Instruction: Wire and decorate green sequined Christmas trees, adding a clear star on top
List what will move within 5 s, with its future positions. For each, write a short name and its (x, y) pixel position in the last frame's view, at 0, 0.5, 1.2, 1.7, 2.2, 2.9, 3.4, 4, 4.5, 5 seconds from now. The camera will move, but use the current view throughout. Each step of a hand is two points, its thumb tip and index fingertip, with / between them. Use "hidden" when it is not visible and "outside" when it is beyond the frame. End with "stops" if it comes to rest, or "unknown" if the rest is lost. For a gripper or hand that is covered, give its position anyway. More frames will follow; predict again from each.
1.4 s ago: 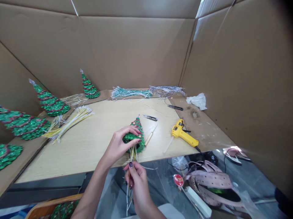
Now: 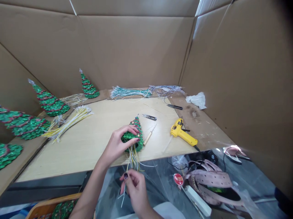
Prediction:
yellow and white wire pair: (126, 174) (131, 176) (130, 175) (129, 174) (130, 173) (131, 164) (126, 170) (123, 176) (133, 171) (133, 171)
right hand: (126, 171)/(120, 181) (129, 175)/(122, 185) (128, 174)/(122, 184) (128, 173)/(122, 183) (128, 172)/(122, 183) (134, 157)/(133, 148) (136, 153)/(137, 146) (139, 153)/(140, 146) (138, 154)/(140, 146) unknown

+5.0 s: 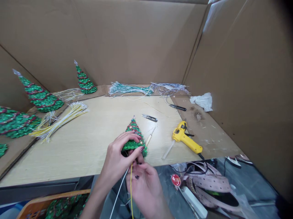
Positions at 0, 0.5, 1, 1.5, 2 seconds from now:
yellow and white wire pair: (128, 184) (128, 183) (130, 181) (131, 178) (133, 179)

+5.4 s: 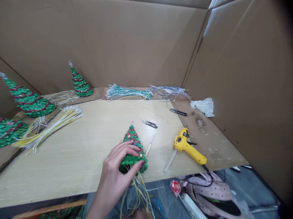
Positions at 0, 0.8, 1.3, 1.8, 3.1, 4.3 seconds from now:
green sequined Christmas tree with wires: (133, 150) (131, 151) (131, 153) (131, 154) (127, 166) (116, 164)
left hand: (138, 158)/(137, 160) (137, 158)/(135, 154) (131, 159)/(128, 148) (121, 159)/(121, 150) (101, 163)/(110, 160) (101, 167)/(108, 147)

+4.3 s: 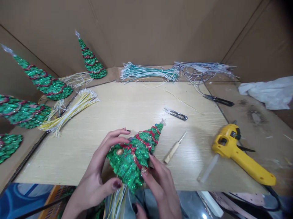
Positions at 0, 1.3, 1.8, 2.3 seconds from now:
green sequined Christmas tree with wires: (135, 155) (136, 148) stops
right hand: (141, 196)/(142, 171) (202, 117)/(200, 115) (170, 99)/(172, 95) (219, 106)/(214, 109)

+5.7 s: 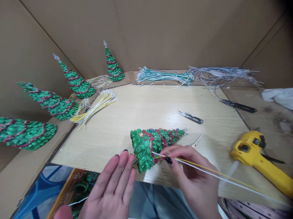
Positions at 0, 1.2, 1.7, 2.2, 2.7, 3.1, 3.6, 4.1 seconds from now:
green sequined Christmas tree with wires: (153, 145) (153, 144) (152, 143) (153, 143) (158, 144) (166, 148) (166, 149) (163, 149)
yellow and white wire pair: (201, 169) (184, 179) (181, 203) (208, 174) (222, 174) (240, 186) (223, 171) (172, 160)
left hand: (65, 194)/(103, 155) (121, 166)/(121, 159) (135, 156)/(128, 146) (136, 152)/(133, 140) (147, 156)/(139, 137) (160, 166)/(151, 142) (152, 166)/(153, 143) (140, 175)/(140, 154)
right hand: (168, 156)/(166, 159) (164, 157)/(159, 163) (158, 158)/(152, 164) (167, 155)/(162, 161) (166, 155)/(163, 162) (178, 163)/(175, 169) (162, 168)/(195, 136) (163, 168)/(194, 133)

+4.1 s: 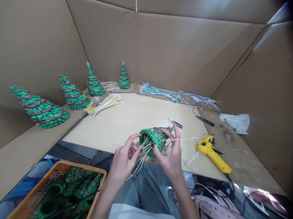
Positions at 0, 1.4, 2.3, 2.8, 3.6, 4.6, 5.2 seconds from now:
yellow and white wire pair: (160, 141) (141, 155) (151, 148) (154, 143) (154, 143) (156, 149) (152, 151)
left hand: (139, 149)/(141, 136) (131, 159)/(130, 165) (150, 144)/(150, 149) (152, 143)/(154, 147) (152, 143)/(153, 148) (159, 146)/(163, 152) (153, 144)/(155, 151)
right hand: (155, 145)/(174, 124) (158, 142)/(169, 126) (157, 143)/(166, 127) (171, 138)/(165, 135) (168, 136)/(168, 141) (175, 140)/(172, 144) (210, 150)/(213, 146)

